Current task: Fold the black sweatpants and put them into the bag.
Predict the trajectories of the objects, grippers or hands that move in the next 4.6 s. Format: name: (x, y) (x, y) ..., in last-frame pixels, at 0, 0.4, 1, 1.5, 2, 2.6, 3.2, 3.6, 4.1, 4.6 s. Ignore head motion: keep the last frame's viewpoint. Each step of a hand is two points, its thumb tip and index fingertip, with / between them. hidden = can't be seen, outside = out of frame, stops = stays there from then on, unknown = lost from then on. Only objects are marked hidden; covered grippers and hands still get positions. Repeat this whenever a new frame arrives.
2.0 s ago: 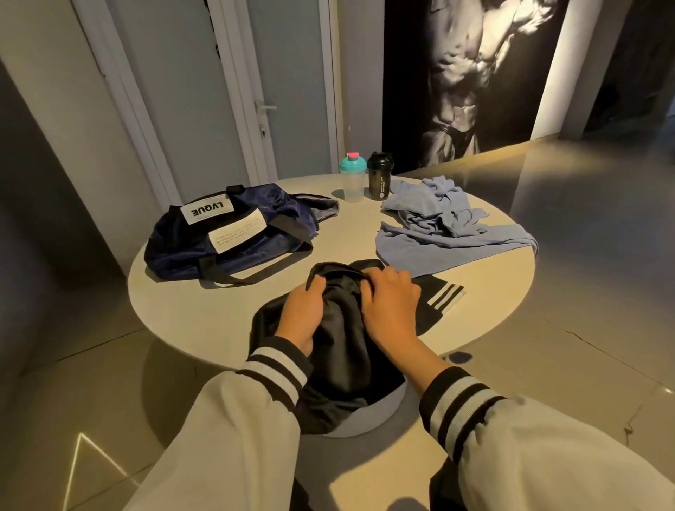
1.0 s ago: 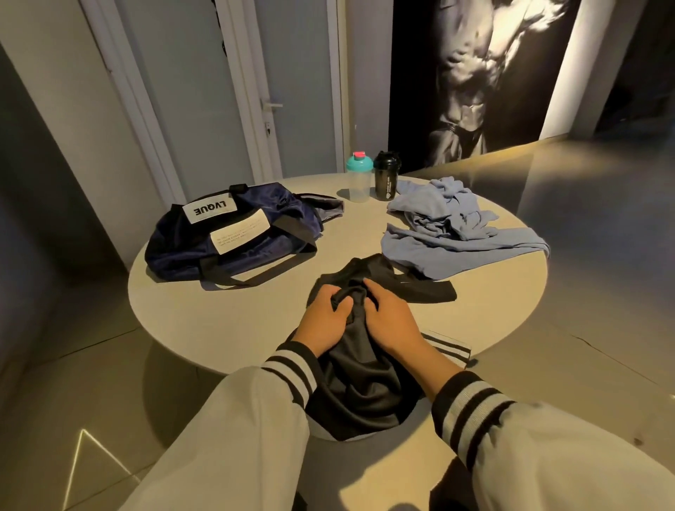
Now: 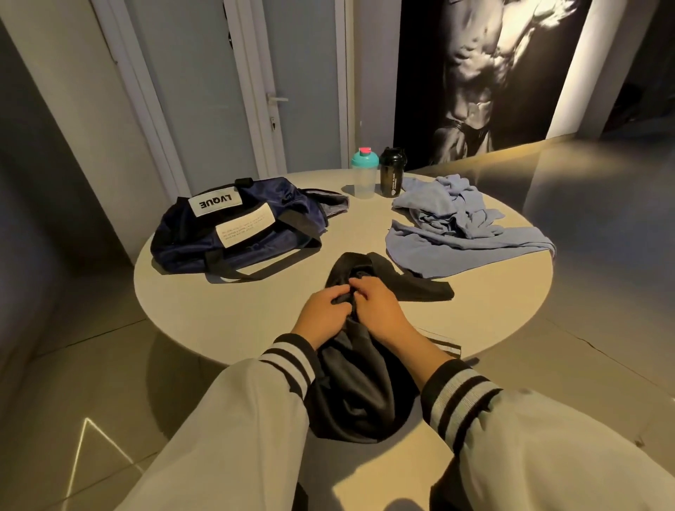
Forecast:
black T-shirt with white stripes: (359, 350) (355, 337) (388, 329) (367, 339) (367, 338) (381, 328) (370, 356) (369, 347) (360, 334) (356, 336)
left hand: (346, 306)/(351, 286) (299, 285)/(301, 266) (360, 289)/(357, 262) (335, 314)/(345, 295) (318, 299)/(330, 308) (344, 331)/(350, 338) (341, 295)/(327, 283) (345, 275)/(351, 273) (315, 258)/(316, 258) (335, 303)/(326, 284)
right hand: (359, 291)/(352, 277) (360, 297)/(376, 265) (368, 269)/(362, 232) (365, 299)/(358, 296) (376, 295)/(378, 304) (385, 289)/(390, 256) (369, 285)/(367, 248) (365, 288)/(355, 284) (376, 257)/(356, 245) (355, 283)/(372, 261)

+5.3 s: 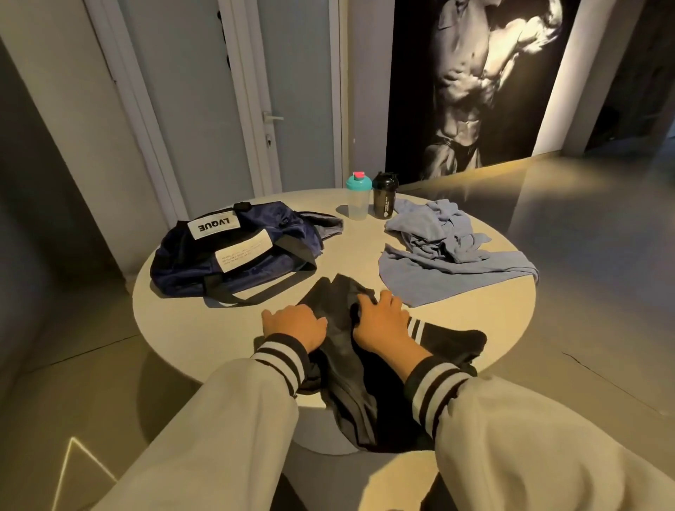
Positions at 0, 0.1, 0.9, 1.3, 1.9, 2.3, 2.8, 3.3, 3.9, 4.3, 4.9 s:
black T-shirt with white stripes: (356, 363) (358, 364) (369, 351) (366, 359) (369, 365) (367, 389) (350, 375) (354, 382) (351, 409) (340, 404) (354, 393)
left hand: (322, 313)/(303, 315) (334, 324)/(326, 312) (343, 342)/(335, 334) (338, 327)/(335, 335) (329, 324)/(327, 335) (359, 314)/(348, 293) (335, 295)/(365, 263) (344, 317)/(334, 323) (324, 309)/(328, 297) (303, 307)/(314, 309) (325, 290)/(322, 302)
right hand: (354, 323)/(362, 301) (352, 335)/(363, 324) (361, 343)/(373, 323) (379, 336)/(379, 327) (401, 319)/(397, 314) (364, 321)/(366, 310) (368, 285)/(362, 243) (416, 283)/(405, 259) (367, 348)/(368, 344) (403, 316)/(398, 287) (381, 291)/(380, 284)

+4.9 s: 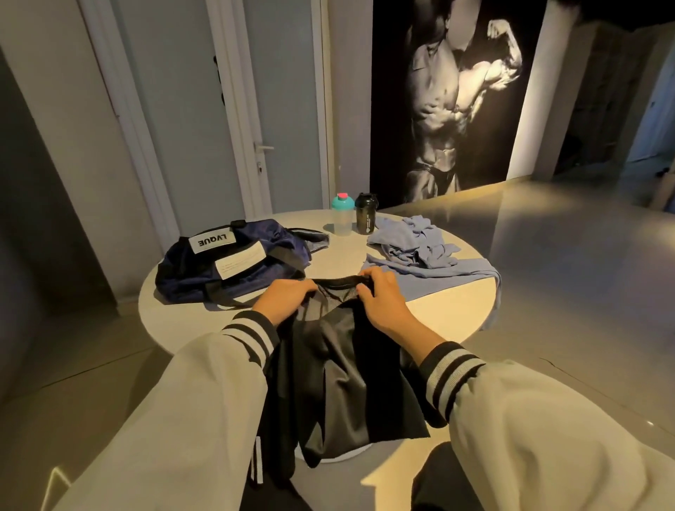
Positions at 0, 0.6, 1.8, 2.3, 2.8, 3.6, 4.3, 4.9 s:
black T-shirt with white stripes: (337, 369) (340, 362) (372, 327) (370, 324) (306, 294) (307, 321) (335, 337) (359, 340)
left hand: (312, 283)/(310, 294) (321, 257)/(328, 258) (361, 251)/(364, 255) (361, 251)/(358, 240) (274, 225)/(271, 228) (303, 275)/(297, 263) (324, 314)/(302, 293) (331, 330)/(319, 318)
right hand: (358, 283)/(358, 278) (319, 280)/(325, 262) (387, 255)/(381, 245) (391, 251)/(388, 236) (354, 271)/(344, 262) (370, 280)/(365, 274) (383, 308)/(377, 297) (374, 314)/(365, 304)

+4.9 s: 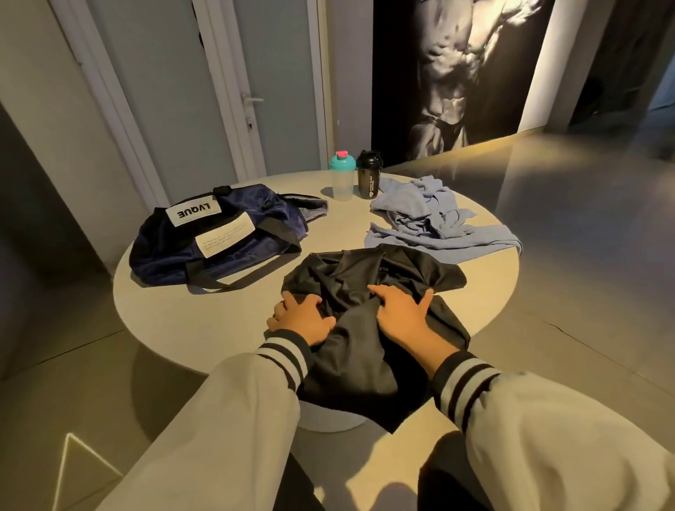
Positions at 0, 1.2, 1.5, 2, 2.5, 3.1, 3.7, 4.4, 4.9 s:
black T-shirt with white stripes: (364, 327) (348, 334) (340, 340) (343, 339) (335, 332) (348, 329) (341, 332) (337, 330) (341, 333)
left hand: (332, 317)/(318, 301) (350, 343)/(335, 305) (308, 325)/(299, 312) (306, 309)/(291, 288) (291, 287)/(285, 274) (238, 303)/(235, 290) (236, 283)/(233, 256) (206, 284)/(214, 257) (237, 308)/(227, 288)
right hand: (381, 298)/(370, 284) (347, 307)/(356, 288) (344, 325)/(353, 312) (335, 305)/(362, 297) (334, 285)/(340, 269) (267, 304)/(281, 281) (255, 311)/(268, 287) (238, 326)/(259, 294) (256, 312)/(267, 293)

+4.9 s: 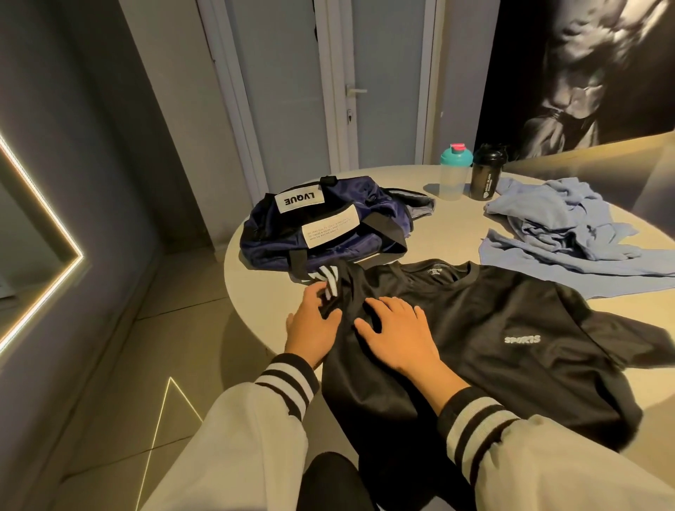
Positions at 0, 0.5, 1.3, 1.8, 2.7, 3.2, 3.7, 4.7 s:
black T-shirt with white stripes: (454, 358) (456, 371) (455, 362) (465, 362) (465, 362) (467, 366) (466, 362) (465, 359)
left hand: (339, 307)/(331, 284) (292, 286)/(293, 271) (320, 298)/(313, 262) (365, 319)/(349, 286) (382, 323)/(367, 288) (369, 324)/(372, 322) (392, 315)/(388, 296) (387, 292)/(385, 272)
right hand: (359, 315)/(369, 296) (364, 323)/(376, 300) (374, 305)/(378, 290) (399, 306)/(396, 287) (404, 301)/(400, 286) (398, 330)/(403, 301) (391, 319)/(406, 289) (397, 314)/(407, 288)

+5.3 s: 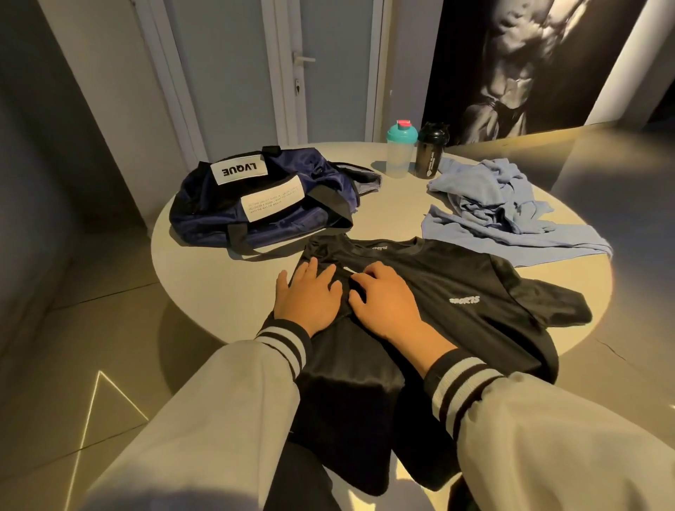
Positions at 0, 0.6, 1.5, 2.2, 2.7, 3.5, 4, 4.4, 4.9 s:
black T-shirt with white stripes: (406, 335) (406, 339) (386, 324) (390, 319) (385, 323) (381, 327) (383, 326) (380, 325) (378, 322)
left hand: (335, 279)/(330, 260) (369, 297)/(357, 274) (491, 307)/(497, 289) (470, 292)/(484, 281) (480, 284)/(476, 268) (456, 280)/(450, 267) (456, 291)/(454, 268) (451, 284)/(439, 260) (460, 283)/(463, 270)
right hand: (351, 290)/(354, 276) (391, 294)/(392, 279) (515, 304)/(531, 296) (500, 310)/(479, 285) (496, 306)/(491, 281) (496, 301)/(494, 289) (496, 298)/(484, 296) (469, 308)/(459, 289) (478, 294)/(477, 280)

